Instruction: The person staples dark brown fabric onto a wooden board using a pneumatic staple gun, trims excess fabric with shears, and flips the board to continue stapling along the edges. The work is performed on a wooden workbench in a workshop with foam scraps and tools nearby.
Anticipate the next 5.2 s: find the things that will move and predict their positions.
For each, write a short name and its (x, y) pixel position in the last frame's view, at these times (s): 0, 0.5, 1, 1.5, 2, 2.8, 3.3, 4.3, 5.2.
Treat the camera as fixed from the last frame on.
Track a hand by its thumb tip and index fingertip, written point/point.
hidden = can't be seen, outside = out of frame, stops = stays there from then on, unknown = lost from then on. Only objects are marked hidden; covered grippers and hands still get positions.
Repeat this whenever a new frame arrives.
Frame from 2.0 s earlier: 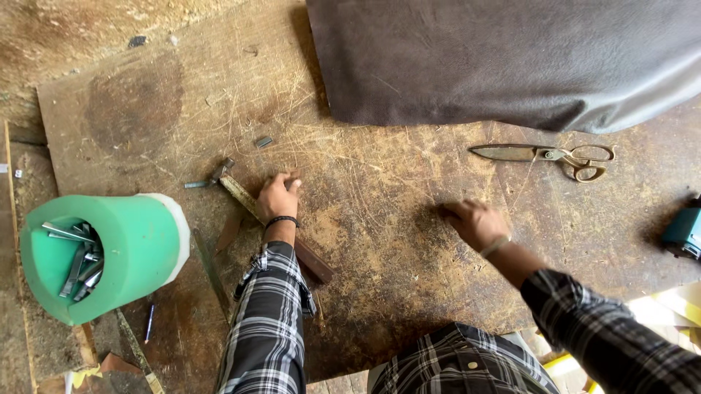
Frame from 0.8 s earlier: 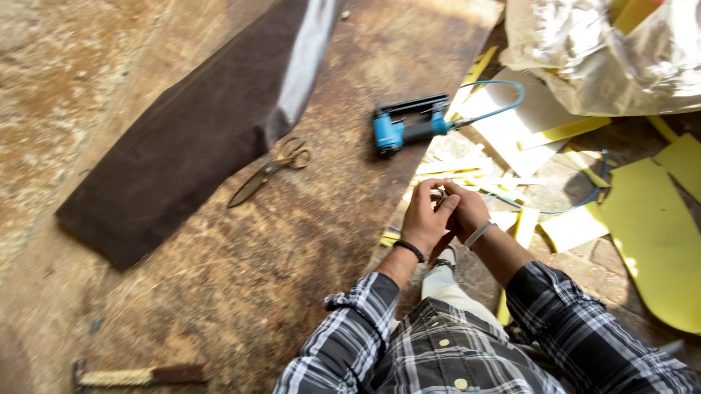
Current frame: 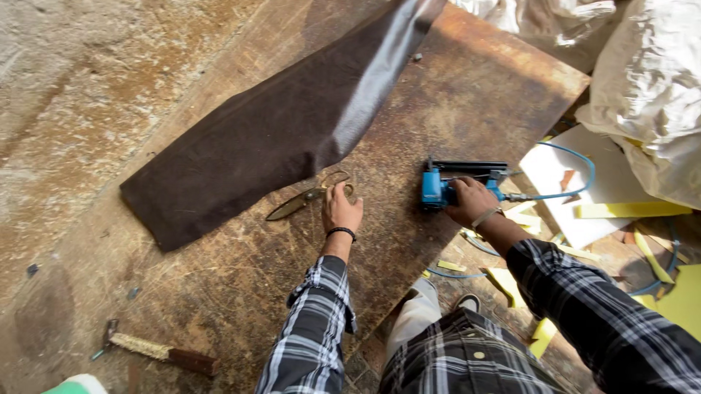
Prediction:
dark brown leather-like fabric: (274, 137) (274, 137) (274, 137) (306, 140) (319, 129) (312, 152) (372, 261) outside (228, 310)
tapered plywood board: hidden hidden hidden hidden hidden hidden (333, 239) (266, 338) (238, 365)
blue pneumatic staple gun: (455, 188) (439, 172) (471, 112) (507, 108) stops
brass-handled shears: (312, 196) (258, 273) (245, 292) (230, 314) (212, 338) (212, 338) hidden hidden (206, 353)
left hand: (358, 197)/(340, 182) (286, 265)/(272, 260) unknown
right hand: (447, 209)/(452, 183) (438, 195)/(440, 168) (468, 117)/(462, 112) (465, 68)/(458, 63) (446, 34)/(423, 7) (484, 73)/(470, 55) (500, 122)/(492, 113) (232, 368)/(211, 339) (234, 381)/(218, 343)

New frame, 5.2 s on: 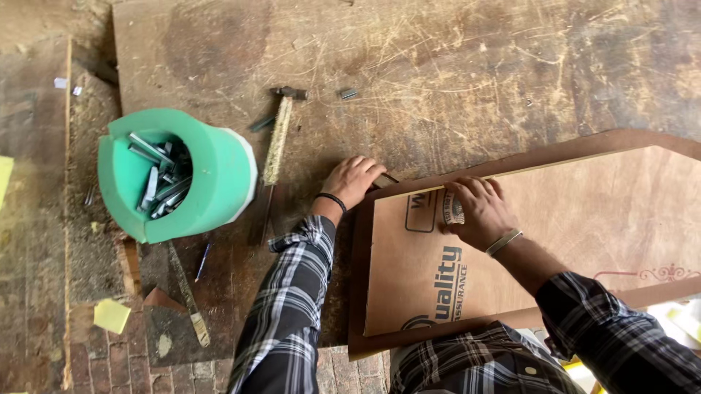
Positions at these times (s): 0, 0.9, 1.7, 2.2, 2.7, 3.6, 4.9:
dark brown leather-like fabric: (526, 159) (577, 307) (563, 289) (647, 148) (586, 138) (487, 259) (487, 259)
tapered plywood board: (548, 224) (565, 233) (539, 207) (615, 207) (669, 200) (615, 198) (540, 206)
brass-handled shears: (386, 180) (341, 72) stops
left hand: (365, 174)/(382, 164) (358, 193)/(362, 184) (521, 207)/(520, 192) outside outside outside (340, 278)/(348, 267)
right hand: (440, 230)/(449, 182) (595, 287)/(621, 298) (697, 261)/(683, 256) outside outside outside (596, 239)/(574, 231)

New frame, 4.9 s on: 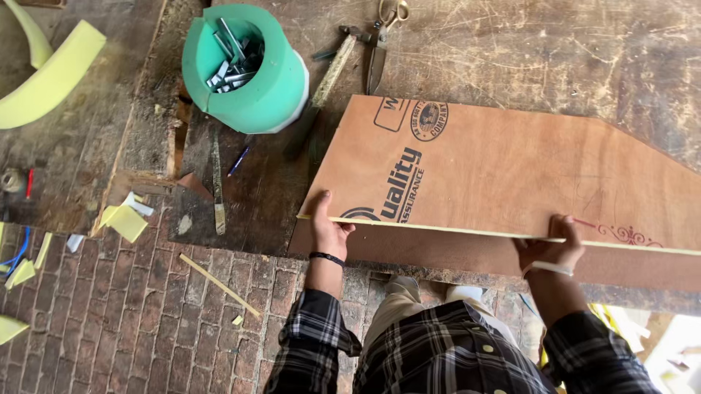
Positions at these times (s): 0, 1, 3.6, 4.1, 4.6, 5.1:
tapered plywood board: (515, 175) (531, 184) (511, 166) (528, 173) (544, 167) (537, 177)
left hand: (326, 195)/(337, 196) (335, 214)/(342, 214) unknown
right hand: (563, 221)/(548, 216) (562, 235)/(558, 234) (599, 219)/(595, 221) (614, 230)/(605, 229) (623, 219)/(625, 219) (610, 223)/(602, 226)

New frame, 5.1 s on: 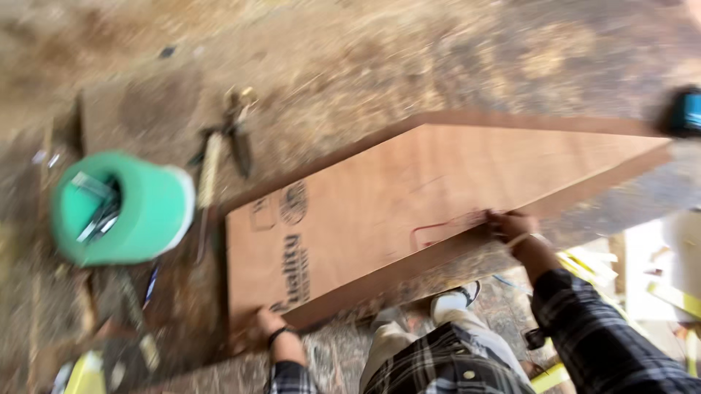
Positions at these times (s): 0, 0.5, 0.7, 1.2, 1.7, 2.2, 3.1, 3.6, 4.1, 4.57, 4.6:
dark brown leather-like fabric: (438, 116) (438, 116) (420, 128) (424, 148) (437, 135) (435, 138) (437, 145) (447, 144) stops
tapered plywood board: (400, 202) (383, 178) (412, 169) (450, 168) (474, 147) (469, 147) (442, 173) (467, 160) (471, 160) stops
left hand: (262, 297)/(246, 319) (433, 188)/(424, 168) (517, 178)/(517, 159) (636, 151)/(623, 153) (594, 141)/(592, 137) (588, 148)/(588, 133) (595, 144)/(591, 132) (638, 151)/(641, 138) (641, 157)/(634, 153) (628, 158)/(622, 152) (628, 158)/(622, 152)
right hand: (491, 207)/(489, 210) (575, 200)/(576, 195) (626, 178)/(635, 168) (631, 173)/(636, 167) (639, 164)/(633, 168) (646, 165)/(646, 170) (636, 163)/(638, 161) (632, 175)/(631, 169) (630, 180)/(629, 170) (626, 189)/(621, 165) (628, 189)/(621, 166)

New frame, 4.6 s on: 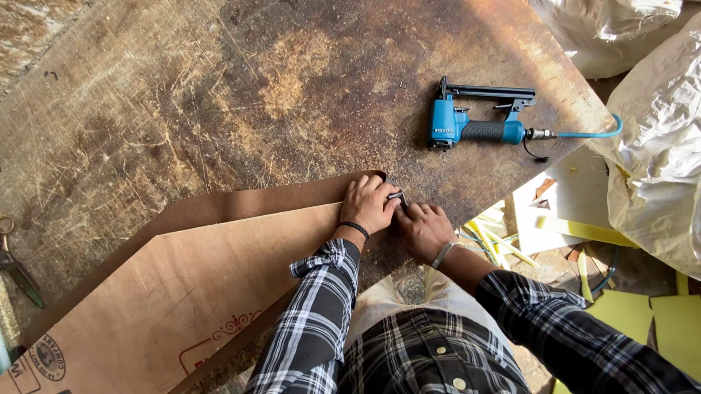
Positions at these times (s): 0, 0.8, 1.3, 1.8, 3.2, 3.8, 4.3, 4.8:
tapered plywood board: (186, 293) (173, 296) (166, 296) (169, 300) (176, 295) (174, 289) (173, 293) (177, 299)
blue pneumatic staple gun: (473, 119) (438, 208) (416, 216) (447, 207) (481, 171) (482, 162) (438, 202) (426, 207)
left hand: (398, 204)/(395, 196) (392, 206)/(392, 192) (388, 209)/(391, 194) (382, 204)/(390, 190) (388, 200)/(378, 179) (388, 187)/(382, 184) (384, 180)/(379, 183) (383, 177)/(379, 181)
right hand: (404, 236)/(397, 210) (435, 225)/(446, 223) (416, 242)/(424, 238) (435, 227)/(449, 215) (392, 208)/(396, 217) (440, 175)/(446, 163) (434, 216)/(449, 217) (420, 225)/(434, 224)

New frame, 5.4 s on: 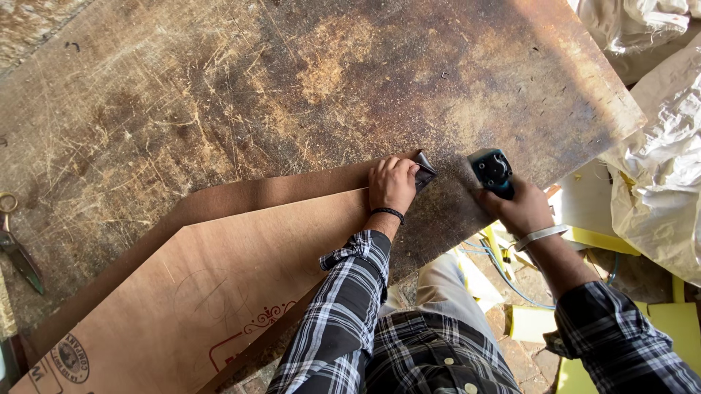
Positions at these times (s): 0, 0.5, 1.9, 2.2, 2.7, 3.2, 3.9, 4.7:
dark brown leather-like fabric: (252, 196) (214, 208) (241, 206) (241, 206) (241, 206) (233, 200) (246, 203) (253, 208)
tapered plywood board: (203, 287) (189, 318) (210, 308) (210, 308) (210, 308) (200, 305) (212, 302) (214, 307)
blue pneumatic staple gun: (493, 177) (512, 160) hidden hidden (527, 158) stops
brass-handled shears: (13, 245) (13, 245) (22, 242) (79, 253) (301, 303) (508, 244) (520, 206) (493, 221)
left hand: (416, 167)/(410, 168) (371, 204)/(369, 197) (83, 249)/(50, 251) (134, 245)/(154, 248) (320, 284)/(334, 270) (421, 226)/(423, 194) (438, 208)/(437, 207) (438, 210)/(437, 205)
right hand: (480, 199)/(495, 191) (465, 178)/(466, 157) (237, 305)/(226, 272) (234, 286)/(227, 260) (404, 258)/(382, 248) (511, 252)/(522, 242) (521, 209)/(520, 183) (490, 216)/(497, 202)

